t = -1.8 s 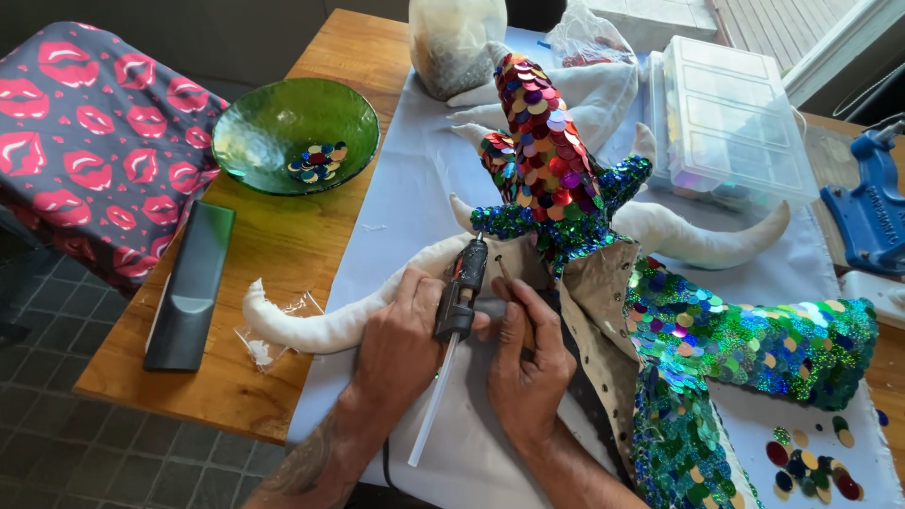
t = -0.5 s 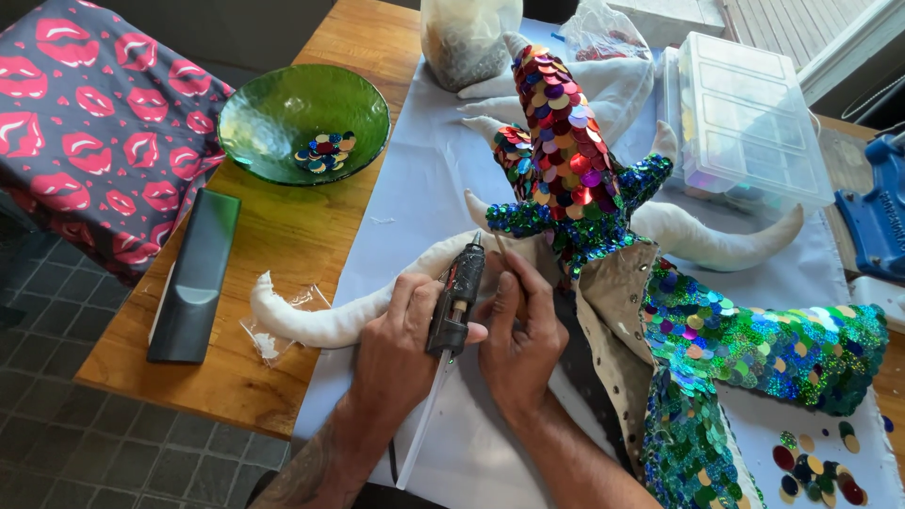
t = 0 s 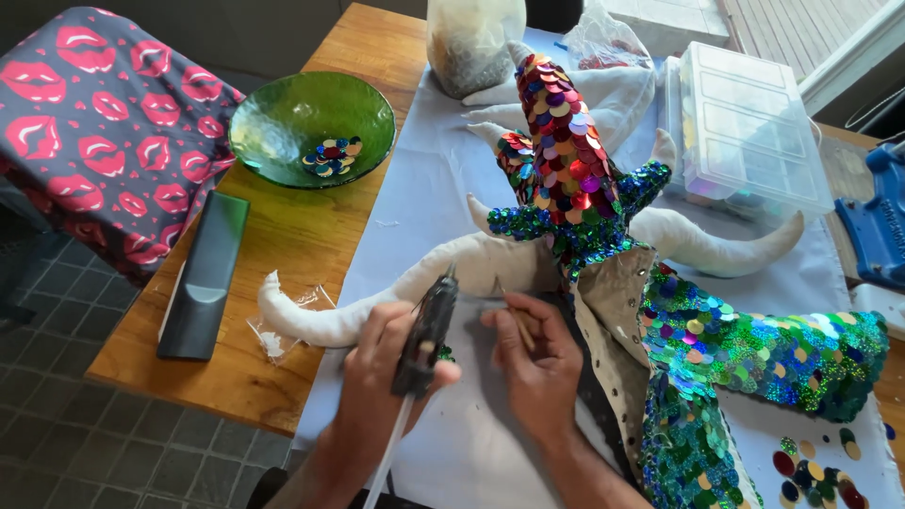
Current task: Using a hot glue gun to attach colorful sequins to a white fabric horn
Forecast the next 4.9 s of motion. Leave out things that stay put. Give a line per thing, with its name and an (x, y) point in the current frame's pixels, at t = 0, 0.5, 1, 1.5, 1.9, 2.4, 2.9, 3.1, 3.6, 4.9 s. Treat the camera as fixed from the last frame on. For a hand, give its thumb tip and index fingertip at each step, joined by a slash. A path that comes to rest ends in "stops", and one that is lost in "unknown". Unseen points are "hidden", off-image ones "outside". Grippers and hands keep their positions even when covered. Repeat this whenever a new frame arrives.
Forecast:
black hot glue gun: (427, 334) (337, 401) (336, 404) (339, 399) (398, 401) (481, 301) (486, 292) (487, 292) (485, 294) (465, 317)
wooden sequin picker stick: (519, 322) (455, 362) (431, 372) (435, 360) (511, 356) (540, 322) (538, 320) (539, 321) (537, 323) (517, 281)
left hand: (455, 377)/(420, 314) (355, 440)/(366, 390) (353, 441)/(364, 385) (353, 438)/(363, 382) (426, 455)/(409, 381) (506, 335)/(471, 303) (513, 326)/(473, 295) (513, 324)/(472, 296) (511, 327)/(469, 296) (494, 353)/(456, 316)
right hand: (502, 320)/(506, 300) (434, 362)/(427, 359) (410, 373)/(402, 367) (413, 361)/(405, 358) (486, 338)/(488, 327) (533, 318)/(542, 293) (531, 318)/(539, 292) (533, 318)/(540, 292) (531, 317)/(539, 293) (515, 288)/(523, 261)

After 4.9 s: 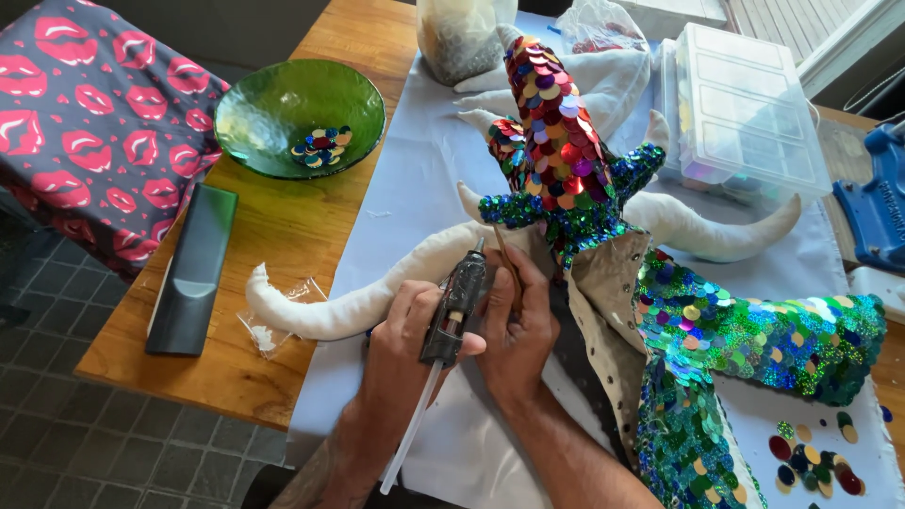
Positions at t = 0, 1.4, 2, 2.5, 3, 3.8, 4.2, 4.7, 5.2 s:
black hot glue gun: (455, 307) (357, 398) (361, 394) (461, 343) (484, 288) (483, 286) (482, 286) (442, 348) (437, 352)
wooden sequin picker stick: (509, 270) (483, 332) (477, 344) (536, 331) (540, 321) (539, 321) (540, 322) (520, 290) (518, 284)
left hand: (485, 342)/(447, 306) (375, 431)/(365, 410) (379, 432)/(367, 406) (490, 383)/(459, 341) (510, 322)/(468, 294) (509, 314)/(471, 295) (507, 319)/(466, 293) (471, 384)/(436, 332) (466, 386)/(429, 342)
right hand: (507, 276)/(514, 249) (466, 330)/(461, 338) (460, 335)/(454, 338) (523, 323)/(526, 299) (527, 313)/(531, 292) (524, 313)/(530, 291) (526, 312)/(530, 291) (510, 302)/(520, 266) (511, 291)/(519, 255)

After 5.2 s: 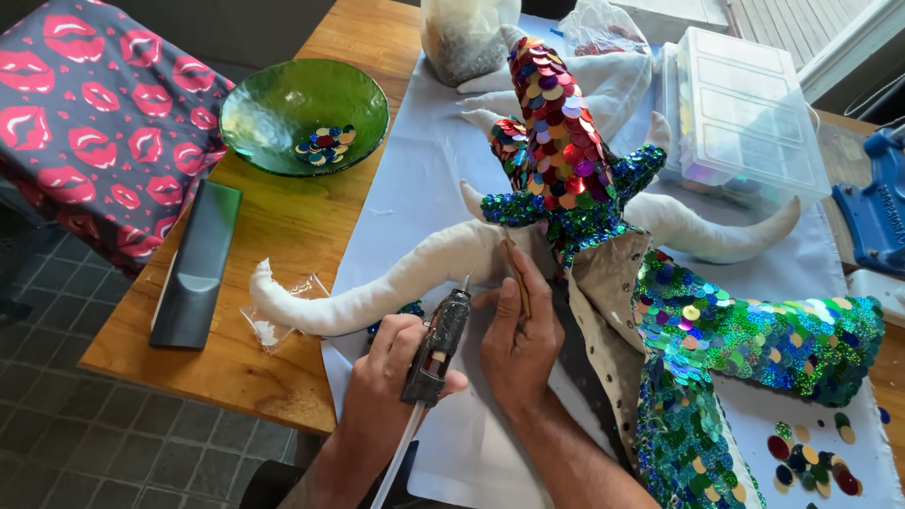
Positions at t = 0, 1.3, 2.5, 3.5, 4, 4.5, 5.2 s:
black hot glue gun: (437, 346) (354, 395) (413, 357) (476, 281) (476, 282) (468, 287) (464, 294)
wooden sequin picker stick: (518, 280) (482, 330) (517, 327) (537, 312) (537, 313) (521, 293) (518, 277)
left hand: (465, 381)/(429, 337) (374, 432)/(360, 404) (441, 401)/(420, 353) (503, 309)/(462, 294) (500, 311)/(458, 292) (494, 310)/(456, 284) (493, 319)/(454, 290)
right hand: (510, 286)/(518, 251) (467, 323)/(462, 336) (519, 323)/(508, 321) (524, 313)/(526, 294) (524, 313)/(527, 293) (522, 298)/(523, 268) (515, 278)/(517, 241)

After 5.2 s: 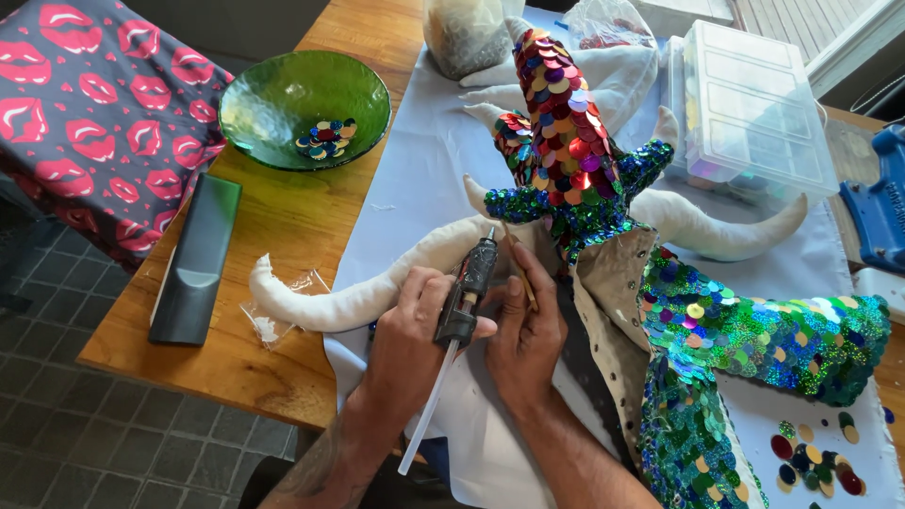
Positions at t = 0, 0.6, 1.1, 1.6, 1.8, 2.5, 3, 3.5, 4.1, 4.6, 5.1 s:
black hot glue gun: (467, 291) (464, 292) (394, 346) (364, 382) (352, 367) (348, 373) (441, 363) (526, 289) (527, 285) (522, 279) (522, 277)
wooden sequin picker stick: (522, 274) (527, 280) (525, 346) (492, 328) (478, 339) (472, 332) (527, 335) (551, 353) stops
left hand: (496, 317)/(457, 287) (495, 322)/(455, 290) (426, 386)/(391, 338) (385, 421)/(375, 379) (367, 403)/(378, 369) (364, 409)/(375, 371) (472, 401)/(438, 339) (489, 281)/(492, 284) (487, 275)/(492, 282) (487, 272)/(490, 277) (475, 271)/(486, 276)
right hand: (519, 276)/(521, 238) (525, 286)/(525, 247) (519, 339)/(499, 343) (475, 326)/(467, 321) (463, 342)/(454, 355) (459, 334)/(455, 339) (517, 328)/(510, 327) (531, 333)/(531, 333) stops

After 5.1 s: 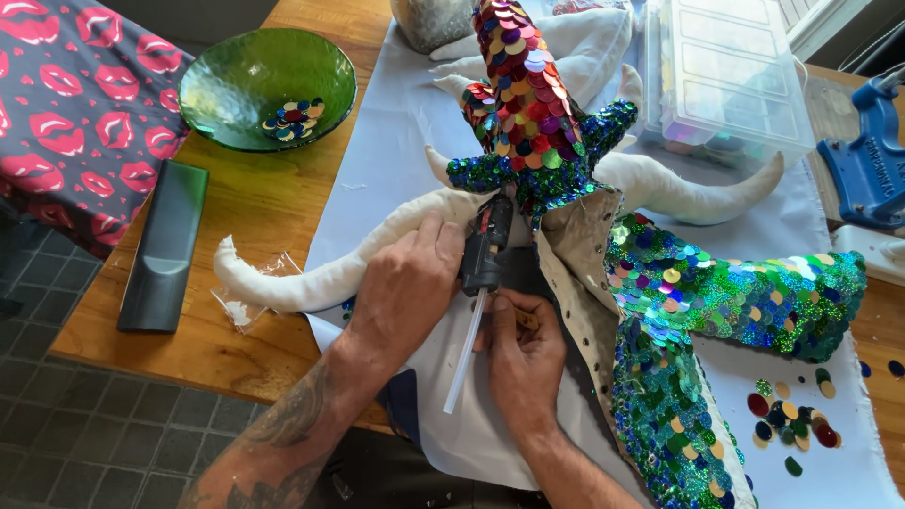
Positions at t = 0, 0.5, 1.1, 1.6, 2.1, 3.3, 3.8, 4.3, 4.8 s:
black hot glue gun: (486, 245) (463, 291) (388, 350) (383, 354) (372, 367) (338, 375) stops
wooden sequin picker stick: (523, 320) (523, 306) (521, 257) (516, 289) (516, 328) (491, 290) (511, 283) (514, 263) (514, 255)
left hand: (439, 241)/(450, 245) (459, 303)/(449, 271) (419, 369)/(391, 330) (416, 374)/(388, 333) (404, 385)/(378, 342) (371, 391)/(345, 356) (372, 390)/(347, 358) stops
right hand: (501, 301)/(497, 299) (500, 289)/(499, 271) (517, 240)/(508, 217) (504, 268)/(506, 247) (506, 331)/(503, 322) (490, 285)/(483, 269) (504, 284)/(503, 258) (510, 246)/(505, 223) (511, 237)/(502, 216)

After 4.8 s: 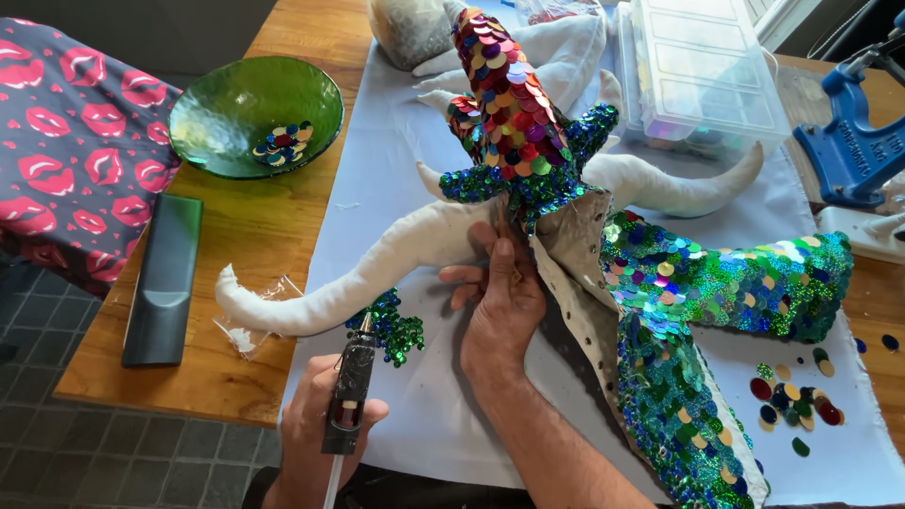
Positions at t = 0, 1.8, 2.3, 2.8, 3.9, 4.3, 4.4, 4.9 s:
black hot glue gun: (349, 394) (347, 374) (349, 379) (337, 377) (341, 378) (341, 381) (343, 379) (333, 395)
wooden sequin picker stick: (511, 260) hidden hidden (781, 232) (616, 367) (555, 417) (539, 429) (497, 357)
left hand: (386, 402)/(362, 373) (379, 390)/(356, 364) (378, 395)/(357, 381) (367, 391)/(360, 366) (370, 387)/(361, 364) (372, 394)/(360, 370) (372, 397)/(361, 372) (365, 413)/(346, 397)

